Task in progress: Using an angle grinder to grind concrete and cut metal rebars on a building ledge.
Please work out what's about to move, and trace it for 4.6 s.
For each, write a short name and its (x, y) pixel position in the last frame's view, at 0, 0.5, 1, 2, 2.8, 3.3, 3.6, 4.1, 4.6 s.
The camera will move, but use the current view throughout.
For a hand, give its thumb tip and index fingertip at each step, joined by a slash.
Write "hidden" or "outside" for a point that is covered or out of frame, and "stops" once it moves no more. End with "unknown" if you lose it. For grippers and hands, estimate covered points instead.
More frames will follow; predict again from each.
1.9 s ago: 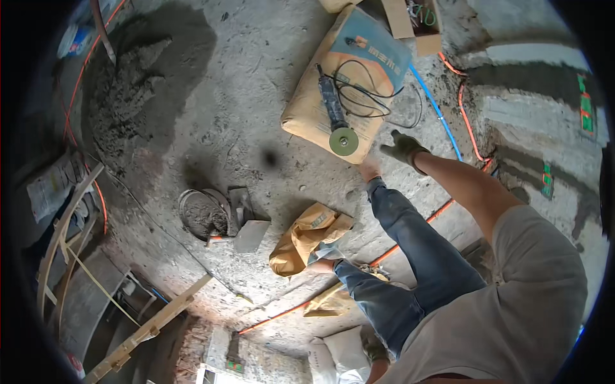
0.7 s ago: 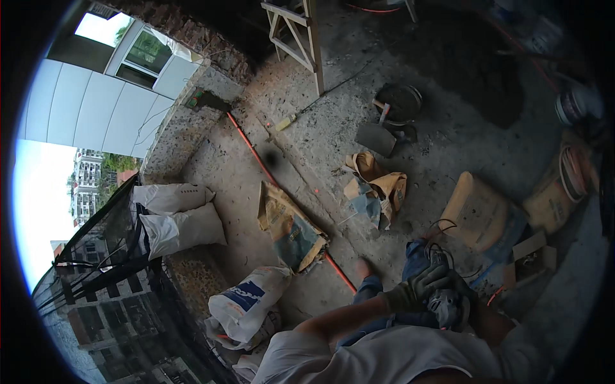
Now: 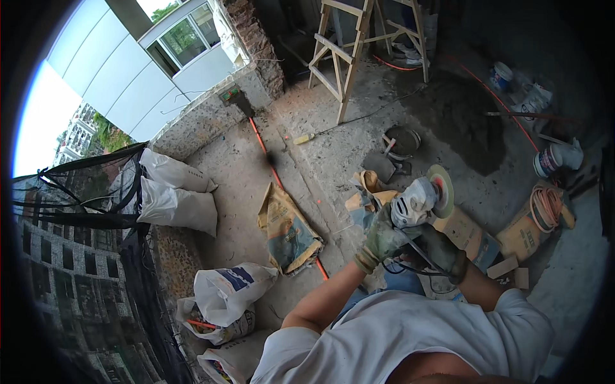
angle grinder with green disc and black cord: (415, 209) (400, 181) (417, 163) (383, 176) (376, 187) (335, 208) (303, 201) (261, 212) (170, 240)
left hand: (417, 232)/(408, 202) (387, 210)/(392, 193) (341, 221)/(348, 201) (329, 245)/(342, 242) (325, 259)/(338, 252) (352, 214)/(359, 197) (300, 199)/(320, 175) (255, 205)/(263, 190) (162, 241)/(163, 218)
right hand: (421, 225)/(408, 235) (394, 240)/(395, 214) (415, 223)/(418, 197) (388, 240)/(383, 214) (388, 246)/(392, 217) (351, 251)/(356, 216) (361, 270)/(356, 247) (439, 238)/(438, 225) (500, 250)/(498, 252)

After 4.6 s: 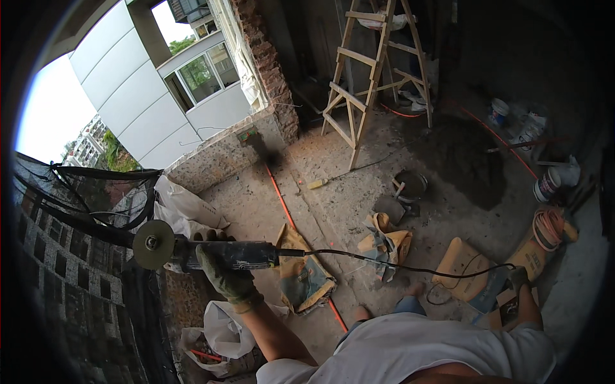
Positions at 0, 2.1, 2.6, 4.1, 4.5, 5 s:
angle grinder with green disc and black cord: (211, 254) (286, 208) (250, 187) (229, 124) (242, 137) (285, 170)
left hand: (202, 255)/(202, 234) (273, 204)/(287, 189) (239, 179)/(247, 171) (222, 121)/(229, 119) (238, 132)/(245, 134) (283, 167)/(288, 171)
right hand: (509, 267)/(507, 270) (311, 219)/(306, 216) (383, 217)/(384, 216) (389, 117)/(388, 120) (358, 151)/(362, 156) (333, 177)/(339, 179)

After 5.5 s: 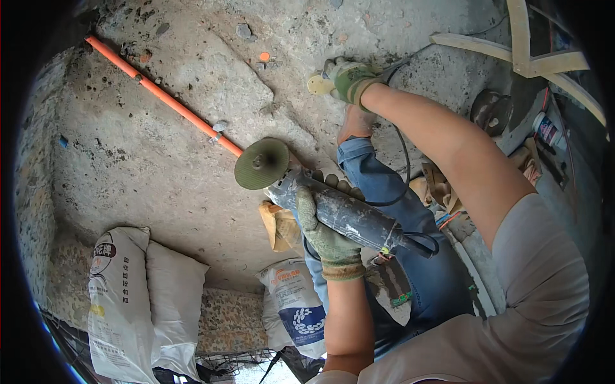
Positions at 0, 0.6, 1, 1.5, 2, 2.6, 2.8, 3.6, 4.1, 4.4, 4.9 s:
angle grinder with green disc and black cord: (325, 204) (314, 195) (316, 191) (318, 190) (315, 189) (306, 191) (309, 192) (304, 190) (290, 195) (288, 192) (288, 197)
yellow power strip: (322, 84) (331, 88) (336, 89) (330, 92) (348, 91) (345, 90) (348, 91) (354, 73) stops
left hand: (300, 197)/(321, 180) (289, 189)/(315, 164) (291, 182)/(319, 162) (289, 182)/(317, 163) (285, 181)/(313, 164) (276, 186)/(306, 165) (277, 184)/(310, 165) (273, 184)/(301, 158) (254, 190)/(282, 159) (255, 189)/(282, 159) (255, 199)/(280, 161)
right hand: (329, 86)/(331, 68) (347, 92)/(347, 78) (355, 88)/(354, 80) (338, 93)/(329, 78) (348, 101)/(349, 88) (372, 74)/(384, 79) (375, 71)/(375, 72) (332, 88)/(337, 94) (336, 85)/(333, 92) (332, 78)/(330, 83) (339, 79)/(348, 84)

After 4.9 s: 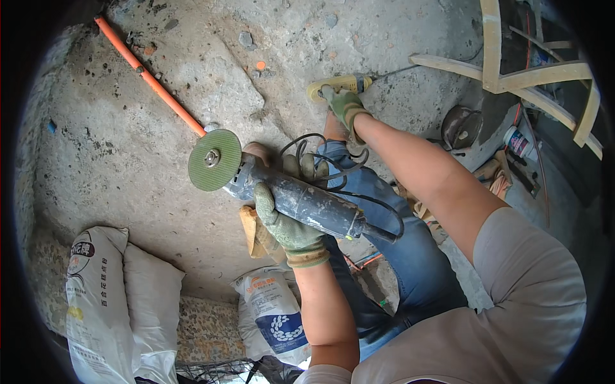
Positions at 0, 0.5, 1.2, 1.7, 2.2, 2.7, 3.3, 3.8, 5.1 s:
angle grinder with green disc and black cord: (283, 192) (343, 313) hidden hidden hidden hidden hidden hidden hidden
left hand: (254, 192)/(277, 160) (324, 318)/(343, 282) unknown
right hand: (325, 92)/(332, 97) (395, 256)/(389, 235) outside unknown

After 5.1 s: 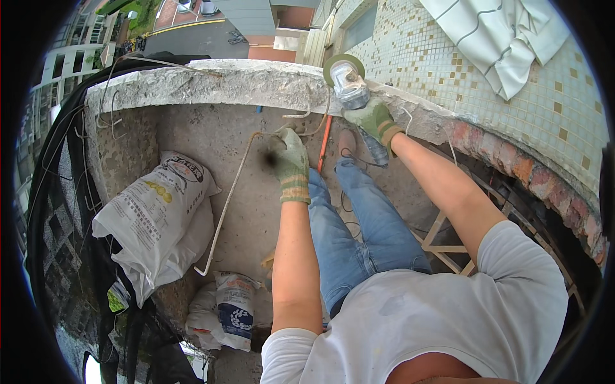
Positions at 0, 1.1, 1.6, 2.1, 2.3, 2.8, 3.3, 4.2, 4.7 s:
angle grinder with green disc and black cord: (357, 108) (357, 104) (356, 103) (353, 102) (354, 102) (373, 111) (385, 126) (338, 108) (338, 107)
long bent metal rebar: (249, 146) (249, 149) (249, 149) (249, 149) (249, 149) (245, 158) (265, 198) (238, 211) (238, 211)
left hand: (285, 131)/(288, 127) (385, 136)/(362, 125) (383, 137)/(360, 130) (381, 137)/(358, 130) (381, 134)/(360, 126) (258, 151)/(242, 152) (267, 198)/(262, 203) (365, 143)/(346, 131) (366, 143)/(343, 135)
right hand: (345, 112)/(351, 104) (344, 114)/(353, 108) (344, 113)/(351, 109) (342, 112)/(351, 107) (341, 113)/(350, 107) (360, 117)/(364, 112) (370, 134)/(374, 127) (325, 116)/(336, 111) (326, 116)/(334, 110)

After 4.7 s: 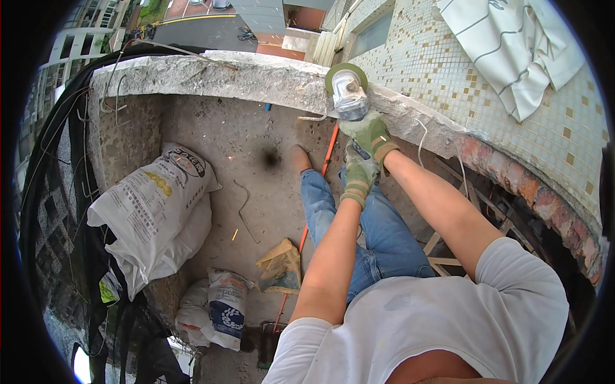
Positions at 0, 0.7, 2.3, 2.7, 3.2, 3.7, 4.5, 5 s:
angle grinder with green disc and black cord: (353, 113) (353, 110) (352, 111) (351, 110) (351, 110) (350, 110) (410, 158) (428, 161)
left hand: (378, 151)/(354, 141) (380, 151)/(358, 140) (380, 149)/(357, 138) (378, 150)/(355, 139) (378, 149)/(357, 138) (376, 148)/(356, 137) (295, 111)/(304, 112) (296, 113)/(306, 109)
right hand: (341, 121)/(348, 116) (343, 121)/(349, 115) (343, 120)/(349, 114) (342, 120)/(350, 113) (342, 118)/(349, 112) (341, 120)/(348, 114) (395, 160)/(400, 153) (413, 161)/(414, 162)

